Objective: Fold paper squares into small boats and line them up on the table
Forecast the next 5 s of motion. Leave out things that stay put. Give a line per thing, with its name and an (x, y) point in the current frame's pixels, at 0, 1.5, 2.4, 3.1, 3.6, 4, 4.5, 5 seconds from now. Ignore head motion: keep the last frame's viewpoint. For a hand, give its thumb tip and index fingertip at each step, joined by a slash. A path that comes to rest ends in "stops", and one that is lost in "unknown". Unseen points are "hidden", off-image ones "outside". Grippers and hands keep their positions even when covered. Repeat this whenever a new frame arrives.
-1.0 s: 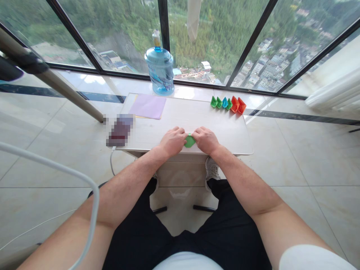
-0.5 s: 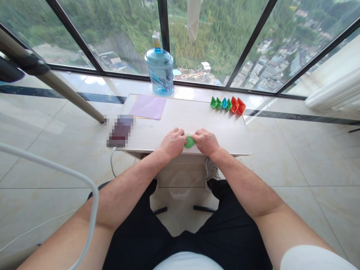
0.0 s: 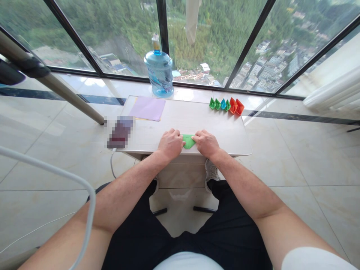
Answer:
green folded paper: (188, 141) (189, 140) (187, 138) (188, 138) (187, 137) (188, 136) (183, 130) (189, 131)
left hand: (184, 143)/(181, 141) (186, 141)/(178, 126) (187, 147)/(190, 136) (189, 145)/(190, 136) (189, 144)/(190, 136) (188, 138)/(190, 137) (184, 125)/(181, 121) (183, 125)/(178, 124)
right hand: (195, 141)/(193, 142) (198, 140)/(201, 140) (195, 142)/(197, 140) (196, 142)/(196, 141) (197, 141)/(197, 141) (192, 133)/(194, 133) (192, 129)/(194, 133) (196, 128)/(199, 131)

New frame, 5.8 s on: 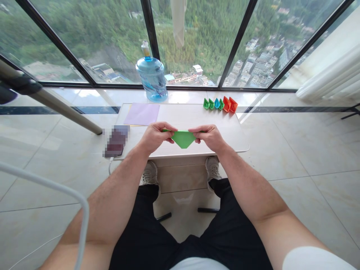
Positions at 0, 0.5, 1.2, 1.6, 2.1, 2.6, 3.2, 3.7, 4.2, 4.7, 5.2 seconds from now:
green folded paper: (183, 138) (185, 138) (186, 139) (184, 140) (184, 142) (185, 145) (185, 149) (187, 150) (188, 150) (191, 143) (193, 140)
left hand: (178, 133)/(177, 132) (177, 133)/(176, 132) (182, 138)/(182, 137) (181, 136)/(180, 138) (186, 136)/(182, 138) (188, 135)/(185, 139) (189, 135)/(186, 140) (190, 138)/(187, 142) stops
right hand: (192, 134)/(189, 131) (194, 133)/(191, 132) (189, 135)/(188, 132) (188, 134)/(189, 131) (187, 133)/(190, 135) (187, 130)/(190, 137) (184, 130)/(189, 137) (189, 128)/(195, 137) (185, 130)/(194, 138) (192, 125)/(198, 133) (195, 122)/(200, 130)

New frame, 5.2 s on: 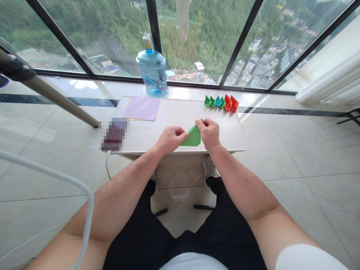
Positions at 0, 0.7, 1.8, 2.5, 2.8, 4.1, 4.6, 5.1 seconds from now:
green folded paper: (193, 137) (194, 134) (195, 131) (196, 130) (196, 130) (188, 135) (198, 128) (188, 142)
left hand: (189, 134)/(186, 139) (190, 133)/(188, 136) (189, 129)/(185, 132) (187, 123)/(184, 133) (185, 124)/(182, 133) (186, 132)/(184, 135) (179, 132)/(178, 135) (188, 137)/(189, 139)
right hand: (196, 119)/(200, 128) (197, 117)/(202, 127) (188, 123)/(191, 126) (194, 121)/(197, 123) (194, 120)/(196, 124) (188, 126)/(192, 130) (203, 116)/(207, 120) (189, 131)/(194, 132)

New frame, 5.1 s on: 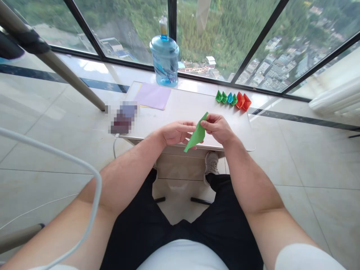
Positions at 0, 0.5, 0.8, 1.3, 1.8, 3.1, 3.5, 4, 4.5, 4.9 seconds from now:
green folded paper: (197, 134) (197, 124) (196, 124) (196, 121) (196, 122) (199, 124) (194, 129) (189, 121) (189, 120) (190, 117)
left hand: (198, 129)/(198, 131) (202, 123)/(194, 123) (202, 124)/(193, 121) (200, 125)/(192, 117) (200, 126)/(197, 116) (194, 114)/(197, 116) (197, 119)/(197, 122) (189, 110)/(184, 108) (192, 115)/(188, 106) (193, 126)/(190, 105)
right hand: (199, 123)/(204, 125) (197, 119)/(198, 112) (196, 120)/(196, 114) (197, 117)/(200, 119) (197, 117)/(200, 123) (199, 118)/(200, 124) (198, 124)/(196, 122) (200, 122)/(199, 117) (190, 126)/(195, 125) (192, 126)/(196, 124)

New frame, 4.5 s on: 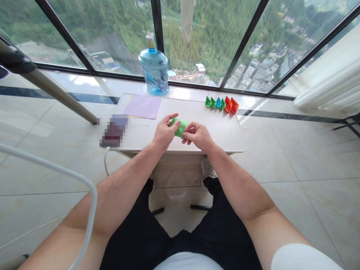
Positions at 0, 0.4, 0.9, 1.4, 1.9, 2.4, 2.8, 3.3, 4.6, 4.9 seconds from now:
green folded paper: (179, 127) (180, 125) (181, 125) (182, 126) (180, 124) (178, 129) (183, 133) (185, 133) (186, 136) (186, 137)
left hand: (182, 123)/(178, 115) (184, 133)/(179, 113) (185, 136)/(180, 112) (186, 136)/(183, 114) (185, 130)/(177, 113) (181, 125)/(181, 126) (188, 129)/(184, 120) (186, 129)/(183, 127) stops
right hand: (180, 134)/(186, 132) (183, 134)/(187, 132) (184, 135)/(188, 132) (185, 134)/(187, 131) (187, 124)/(192, 125) (184, 133)/(182, 132) (187, 127)/(189, 129) stops

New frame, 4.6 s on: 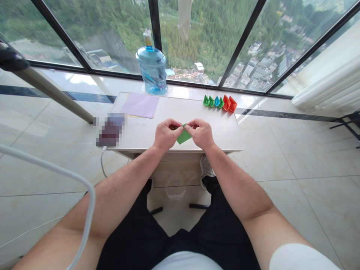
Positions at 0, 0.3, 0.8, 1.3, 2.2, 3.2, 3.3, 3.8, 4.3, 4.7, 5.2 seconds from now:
left hand: (184, 128)/(181, 127) (184, 128)/(180, 128) (185, 128)/(180, 128) (184, 129)/(181, 126) (176, 125)/(174, 126) (183, 130)/(180, 125) (182, 128)/(176, 123) (183, 132)/(177, 133) (182, 129)/(177, 131) (183, 127)/(179, 128) (187, 135)/(182, 136)
right hand: (185, 126)/(187, 128) (185, 127)/(186, 129) (184, 128)/(187, 129) (184, 128)/(188, 126) (183, 133)/(185, 134) (191, 123)/(191, 126) (193, 120)/(194, 124) (192, 122)/(192, 126) (192, 120)/(194, 124) (192, 120)/(193, 124) (184, 129)/(184, 132)

